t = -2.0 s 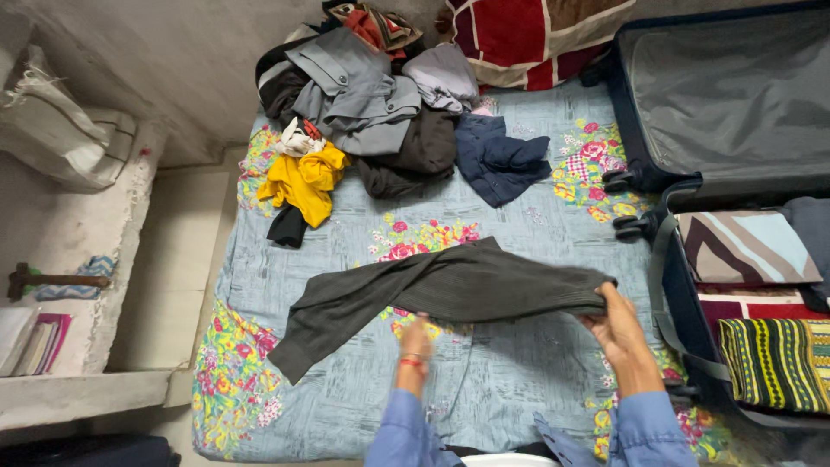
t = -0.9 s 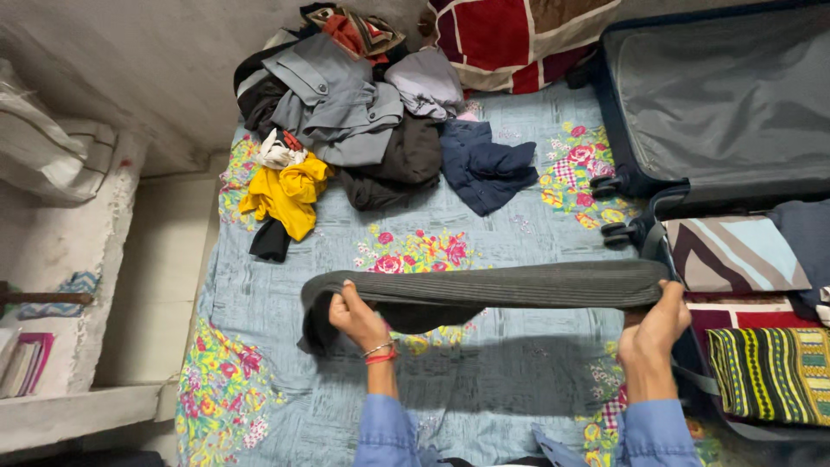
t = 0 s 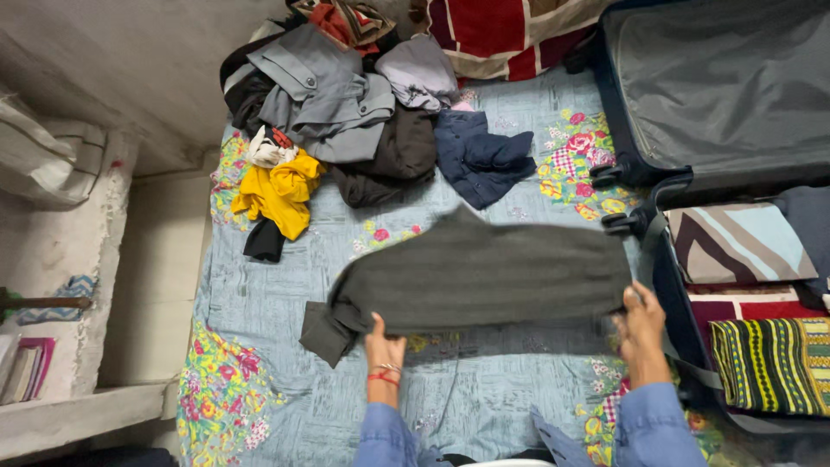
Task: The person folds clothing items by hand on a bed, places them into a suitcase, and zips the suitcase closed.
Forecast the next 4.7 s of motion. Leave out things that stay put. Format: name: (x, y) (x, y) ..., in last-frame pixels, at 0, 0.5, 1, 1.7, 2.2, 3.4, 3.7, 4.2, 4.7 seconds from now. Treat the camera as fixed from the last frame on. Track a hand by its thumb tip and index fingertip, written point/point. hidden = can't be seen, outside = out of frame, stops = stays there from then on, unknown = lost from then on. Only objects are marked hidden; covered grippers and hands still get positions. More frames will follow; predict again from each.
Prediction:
dark grey ribbed trousers: (473, 276) (467, 310) (458, 309) (445, 306) (427, 311) (420, 310) (407, 305) (403, 308) (411, 311)
left hand: (371, 308)/(385, 303) (409, 346)/(405, 343) (386, 344)/(388, 342) (305, 336)/(296, 322) (268, 344)/(282, 357) (294, 336)/(298, 337) (253, 326)/(236, 321) (241, 313)/(240, 313) (257, 303)/(245, 307)
right hand: (628, 289)/(628, 282) (499, 352)/(497, 354) (413, 365)/(415, 358) (352, 353)/(359, 326) (361, 368)/(359, 347) (340, 353)/(346, 347) stops

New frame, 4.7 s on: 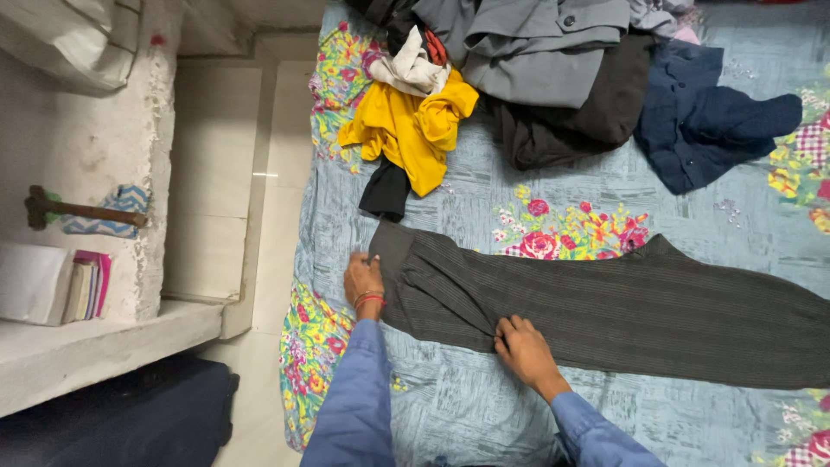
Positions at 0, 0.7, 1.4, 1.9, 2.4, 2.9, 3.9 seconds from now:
dark grey ribbed trousers: (610, 314) (607, 318) (617, 318) (670, 327) (714, 323) (716, 315) (695, 316)
left hand: (376, 255)/(361, 258) (381, 292)/(361, 307) (398, 300)/(396, 298) (560, 352)/(559, 321) (655, 360)/(653, 336) (701, 346)/(685, 309) (570, 336)/(538, 318)
right hand: (497, 341)/(501, 334) (495, 362)/(499, 345) (500, 346)/(502, 342) (560, 322)/(557, 324) (662, 327)/(650, 320) (756, 316)/(742, 308) (797, 340)/(828, 334)

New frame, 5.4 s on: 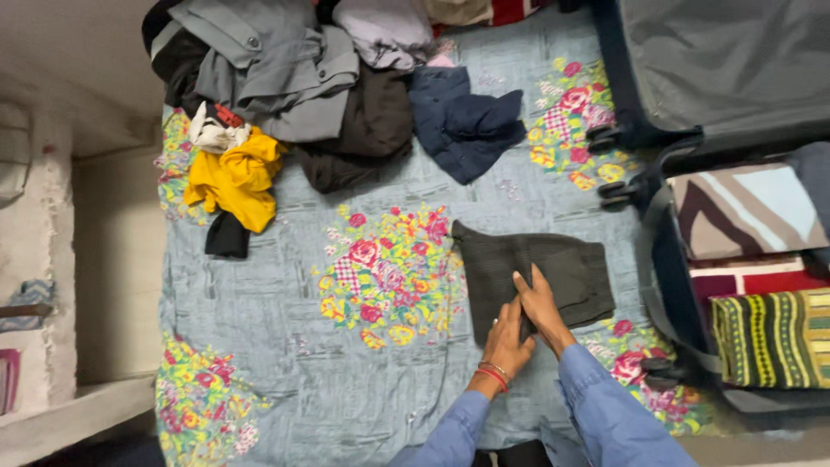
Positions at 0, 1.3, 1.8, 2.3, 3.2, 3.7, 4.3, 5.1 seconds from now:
dark grey ribbed trousers: (525, 266) (555, 279) (571, 294) (618, 313) (810, 294) (767, 304) (778, 308) (778, 308)
grey suitcase strap with buckle: (646, 253) (646, 253) (646, 253) (646, 253) (646, 253) (646, 253) (642, 301) (781, 236)
left hand: (532, 338)/(519, 294) (527, 295)/(501, 289) (534, 299)/(525, 287) (574, 320)/(565, 304) (777, 306)/(755, 283) (745, 314)/(727, 301) (655, 302)/(661, 327) (812, 264)/outside
right hand: (516, 275)/(516, 266) (594, 281)/(590, 287) (617, 286)/(605, 283) (675, 309)/(661, 303) outside (808, 290)/(802, 282) outside outside

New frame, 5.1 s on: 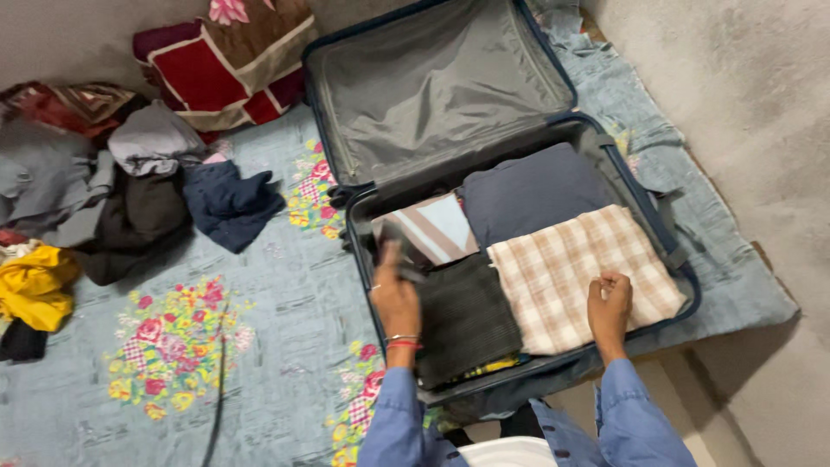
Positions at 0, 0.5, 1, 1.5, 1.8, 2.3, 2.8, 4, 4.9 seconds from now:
grey suitcase strap with buckle: (405, 263) (434, 245) (444, 243) (439, 238) (438, 238) (433, 254) (440, 253) (465, 229) (390, 129)
grey suitcase strap with buckle: (659, 197) (659, 197) (668, 196) (674, 152) (606, 163) (573, 206) (569, 207) (554, 213) (544, 116)
left hand: (399, 284)/(395, 251) (442, 268)/(444, 255) (459, 285)/(454, 263) (454, 283)/(446, 269) (467, 280)/(453, 272) (458, 280)/(455, 269) (462, 276)/(454, 261) (496, 265)/(497, 258) (429, 200)/(426, 196)
right hand: (597, 280)/(607, 274) (684, 224)/(691, 234) (674, 190)/(669, 207) (672, 163)/(679, 165) (588, 198)/(594, 195) (557, 227)/(552, 210) (555, 224)/(551, 216) (521, 263)/(510, 264) (508, 176)/(505, 166)

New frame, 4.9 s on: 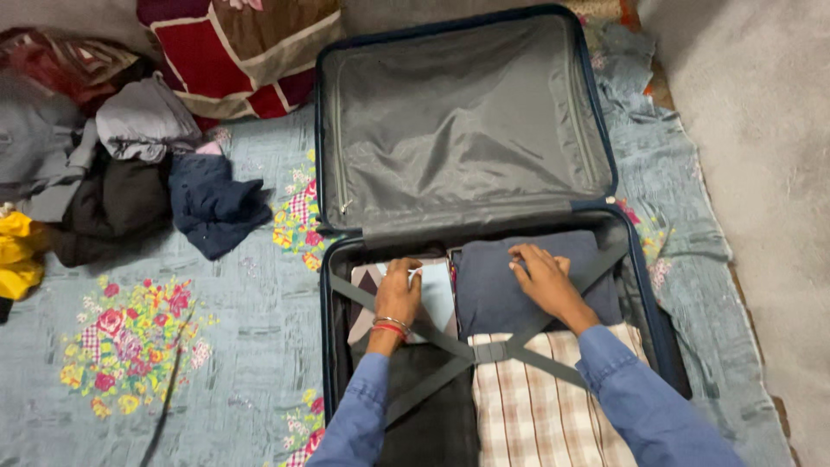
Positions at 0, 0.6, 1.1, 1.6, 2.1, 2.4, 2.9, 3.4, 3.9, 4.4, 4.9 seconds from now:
blue hard-shell suitcase: (469, 208) (469, 208) (463, 156) (462, 142) (461, 130) (458, 128) (466, 113) (494, 166) (515, 262) (516, 304) (513, 317)
left hand: (418, 273)/(416, 265) (349, 170)/(332, 152) (323, 128)/(299, 120) (311, 112)/(297, 113) (300, 124)/(287, 132) (291, 135)/(281, 143) (278, 162)/(267, 170) (279, 229)/(261, 218) (265, 312)/(284, 296) (320, 363)/(334, 353) (326, 397)/(338, 390)
right hand: (514, 267)/(513, 253) (546, 149)/(567, 122) (581, 78)/(605, 74) (590, 55)/(601, 63) (606, 55)/(614, 60) (614, 54)/(623, 67) (647, 70)/(651, 82) (688, 142)/(703, 132) (704, 233)/(694, 222) (711, 348)/(692, 328) (691, 355)/(675, 343)

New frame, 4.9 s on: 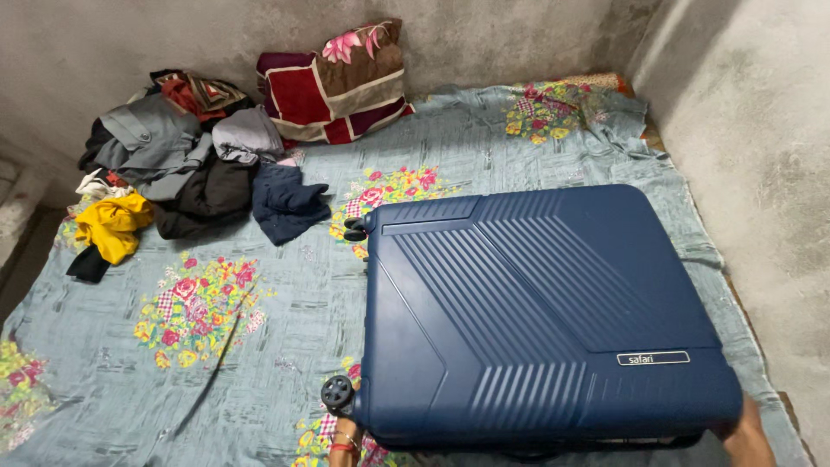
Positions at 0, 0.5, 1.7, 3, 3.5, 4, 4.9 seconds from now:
left hand: (357, 374)/(368, 372) (356, 390)/(365, 389) (404, 342)/(412, 340) (516, 314)/(517, 342) (516, 318)/(523, 347) (523, 316)/(534, 350) (522, 314)/(532, 349)
right hand: (720, 367)/(704, 359) (726, 380)/(705, 380) (600, 322)/(588, 327) (539, 314)/(542, 355) (537, 313)/(533, 351) (544, 314)/(542, 353) (546, 312)/(544, 350)

